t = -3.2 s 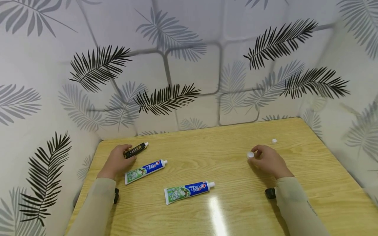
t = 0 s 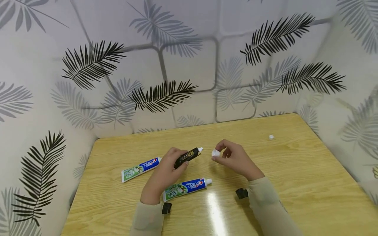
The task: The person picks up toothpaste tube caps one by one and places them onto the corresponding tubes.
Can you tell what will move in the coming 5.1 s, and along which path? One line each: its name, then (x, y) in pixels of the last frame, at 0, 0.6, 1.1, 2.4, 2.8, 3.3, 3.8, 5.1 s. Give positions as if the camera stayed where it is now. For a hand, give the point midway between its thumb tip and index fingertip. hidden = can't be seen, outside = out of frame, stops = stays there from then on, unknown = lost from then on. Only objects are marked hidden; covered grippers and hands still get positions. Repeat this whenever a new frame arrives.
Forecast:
black toothpaste tube: (186, 158) (190, 162) stops
large white toothpaste cap: (216, 153) (211, 155) (210, 158) stops
left hand: (190, 155) (194, 159) stops

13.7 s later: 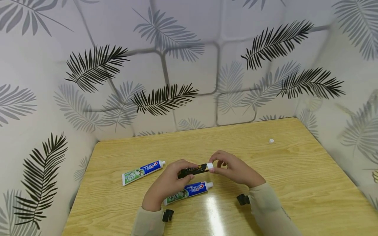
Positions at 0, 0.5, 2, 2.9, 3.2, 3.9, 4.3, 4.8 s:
black toothpaste tube: (191, 170) (191, 171) (192, 175) (192, 176) (191, 177) (191, 178) (190, 178) (188, 178)
large white toothpaste cap: (210, 167) (210, 167) (210, 171) (209, 173) (209, 174) (210, 175) stops
right hand: (208, 163) (208, 163) (208, 169) (208, 170) stops

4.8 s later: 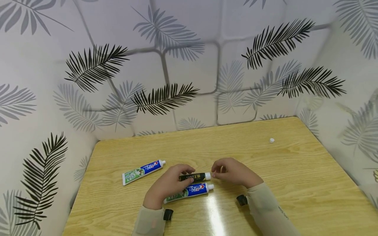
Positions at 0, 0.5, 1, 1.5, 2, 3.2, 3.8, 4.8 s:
small white toothpaste cap: (272, 140) (272, 140) (272, 140) (272, 140) (272, 140) hidden (272, 139) (264, 141)
left hand: (195, 170) (191, 166) (178, 165) (163, 165) (153, 162) (157, 161) (159, 161) (162, 162)
right hand: (211, 171) (213, 165) (224, 156) (239, 151) (249, 147) (264, 137) (265, 137) (256, 139)

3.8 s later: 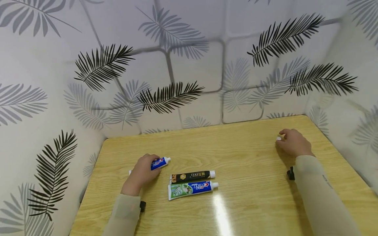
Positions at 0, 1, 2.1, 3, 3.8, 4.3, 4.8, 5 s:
blue and green toothpaste tube: (149, 167) (153, 168) (176, 163) (183, 167) stops
small white toothpaste cap: (279, 138) (270, 140) (220, 148) (208, 155) stops
left hand: (164, 159) (167, 160) (189, 155) (196, 159) stops
right hand: (272, 136) (262, 138) (217, 146) (207, 154) stops

